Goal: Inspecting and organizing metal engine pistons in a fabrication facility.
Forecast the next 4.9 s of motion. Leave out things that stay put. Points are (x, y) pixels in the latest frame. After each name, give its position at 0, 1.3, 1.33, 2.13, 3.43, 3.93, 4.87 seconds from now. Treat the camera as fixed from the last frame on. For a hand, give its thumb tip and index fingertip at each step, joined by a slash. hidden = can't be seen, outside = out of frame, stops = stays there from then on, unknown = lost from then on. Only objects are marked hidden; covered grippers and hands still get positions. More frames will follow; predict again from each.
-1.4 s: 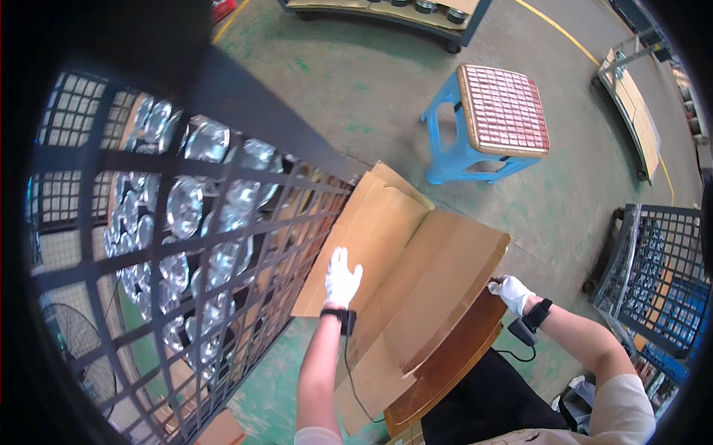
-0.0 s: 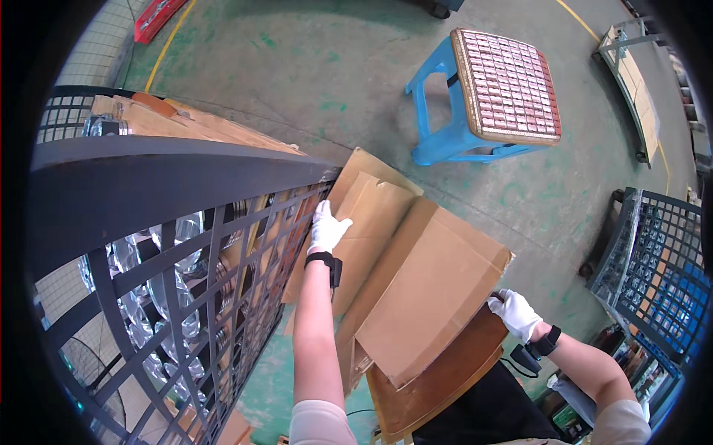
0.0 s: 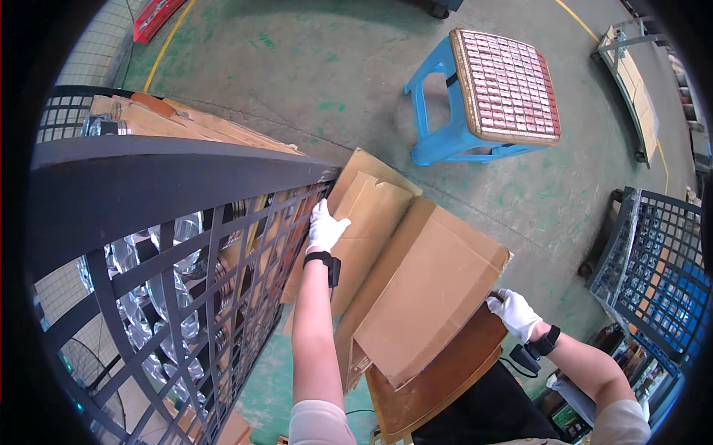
stack of flat cardboard sheets: (401, 284) (350, 277) (346, 277) (328, 272) stops
left hand: (348, 220)/(323, 199) (326, 275)/(319, 256) (322, 279)/(316, 261) outside/(284, 443) (519, 306)/(504, 294) (505, 266)/(495, 266) (581, 155)/(571, 165)
right hand: (491, 301)/(491, 297) (363, 275)/(364, 261) (352, 262)/(361, 255) (551, 326)/(552, 323) (600, 279)/(594, 283) (636, 214)/(630, 215) (632, 110)/(630, 114)

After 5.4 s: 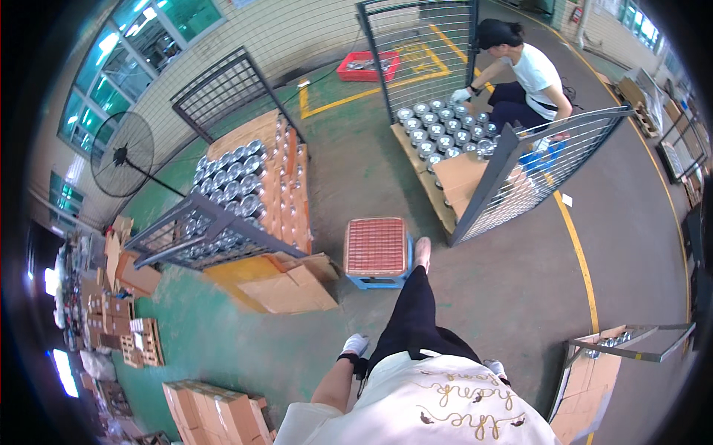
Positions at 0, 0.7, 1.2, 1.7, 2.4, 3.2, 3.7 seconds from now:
blue plastic stool with woven seat: (377, 251) (378, 242) (370, 245) (404, 230) (382, 249) (410, 231) (419, 230)
left hand: (371, 336)/(368, 340) (377, 254)/(377, 261) (366, 274)/(362, 279) (339, 214)/(335, 216) (297, 152)/(293, 154) (338, 144)/(333, 151) (345, 144)/(350, 153)
right hand: (483, 364)/(484, 366) (492, 322)/(489, 324) (491, 303)/(487, 304) (434, 320)/(430, 323) (396, 254)/(397, 258) (444, 220)/(443, 227) (426, 254)/(428, 258)

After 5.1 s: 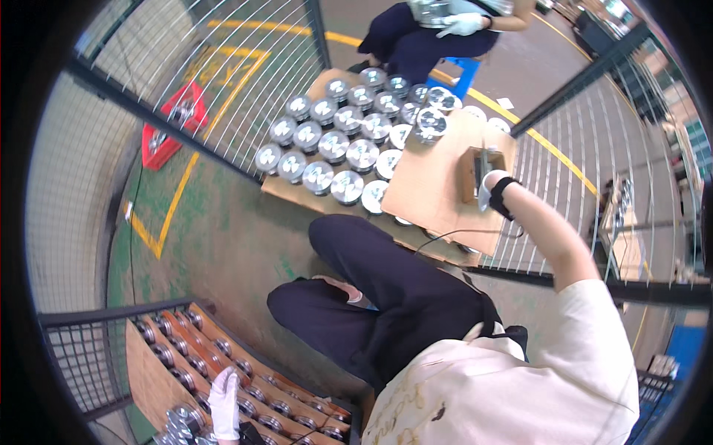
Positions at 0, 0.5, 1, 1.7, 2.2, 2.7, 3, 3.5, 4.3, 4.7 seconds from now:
shiny metal piston: (348, 187) (348, 187) (348, 187) (348, 187) (348, 187) (348, 187) (348, 187) (348, 187) (348, 187) (353, 201)
left hand: (231, 379)/(229, 372) (221, 369)/(216, 357) (257, 371)/(253, 360) (266, 354)/(263, 347) (272, 347)/(270, 342) (282, 339)/(279, 332) (285, 320)/(282, 314) (277, 308)/(275, 302) (295, 334)/(288, 321) (306, 296)/(301, 288)
right hand: (480, 207)/(492, 201) (464, 272)/(472, 272) (466, 304)/(467, 304) (482, 290)/(483, 283) (468, 283)/(470, 282) (492, 267)/(490, 274) (517, 281)/(516, 294) (525, 344)/(526, 347) (378, 211)/(372, 207) (361, 205)/(351, 220)

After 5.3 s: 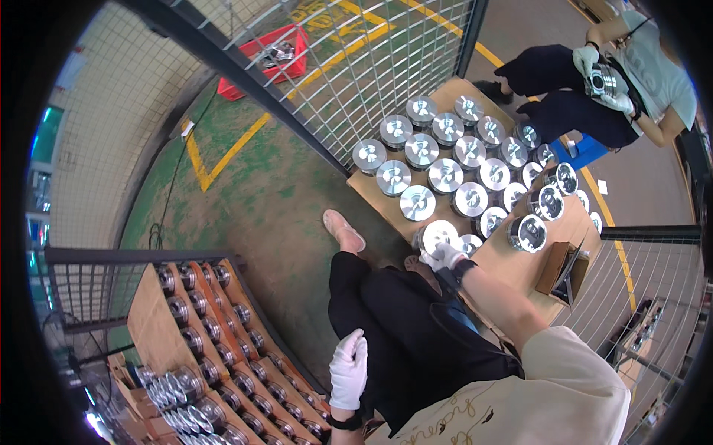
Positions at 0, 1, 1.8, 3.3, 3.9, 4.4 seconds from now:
shiny metal piston: (438, 238) (406, 367) (396, 344) (383, 348) (470, 359) (466, 347)
left hand: (361, 345)/(357, 335) (375, 367)/(370, 378) (359, 363)/(367, 338) (370, 340)/(379, 316) (483, 392)/(443, 371) (477, 371)/(472, 334)
right hand: (430, 245)/(426, 246) (417, 381)/(409, 328) (421, 359)/(414, 327) (416, 380)/(420, 343) (486, 307)/(471, 320) (466, 344)/(457, 324)

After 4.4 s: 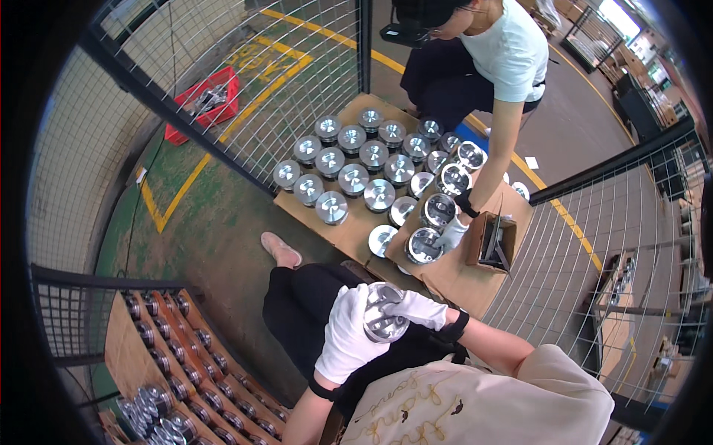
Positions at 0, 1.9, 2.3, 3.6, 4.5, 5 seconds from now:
shiny metal piston: (382, 313) (455, 275) stops
shiny metal piston: (331, 207) (342, 211) (338, 230) (318, 311) (346, 323) (337, 329)
left hand: (392, 331)/(364, 285) (290, 327)/(278, 315) (294, 309)/(282, 298) (296, 317)/(296, 291) (380, 344)/(296, 301) (339, 341)/(281, 316)
right hand: (385, 312)/(374, 296) (345, 214)/(344, 215) (360, 242)/(357, 238) (334, 311)/(321, 267) (385, 279)/(368, 267) (472, 255)/(471, 251)

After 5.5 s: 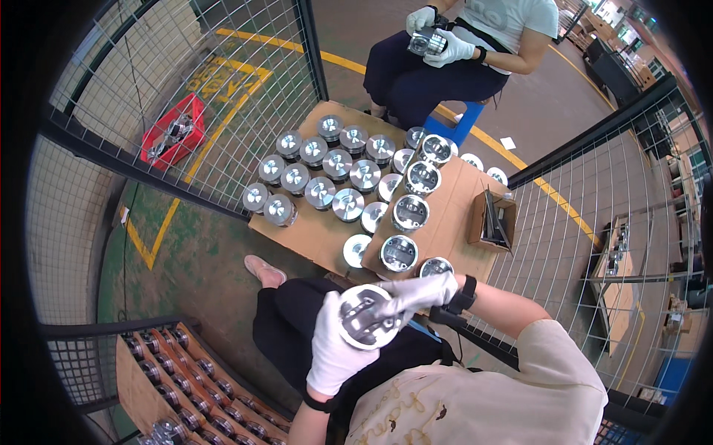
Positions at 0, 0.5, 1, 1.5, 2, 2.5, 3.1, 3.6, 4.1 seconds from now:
shiny metal piston: (369, 317) (425, 253) (451, 237) stops
shiny metal piston: (280, 209) (280, 209) (280, 209) (280, 209) (290, 215) (309, 251) (301, 343) (287, 332) (274, 359)
left hand: (375, 342)/(334, 298) (357, 311)/(325, 281) (262, 359)/(240, 346) (266, 347)/(252, 336) (254, 381)/(245, 377) (258, 345)/(247, 339) (273, 334)/(270, 322) (262, 351)/(250, 332) (251, 347)/(262, 324)
right hand: (381, 305)/(365, 297) (435, 257)/(425, 244) (456, 241)/(453, 236) (365, 254)/(357, 256) (290, 217)/(291, 218) (323, 264)/(324, 260) (318, 339)/(298, 299) (302, 329)/(283, 293) (305, 371)/(287, 308)

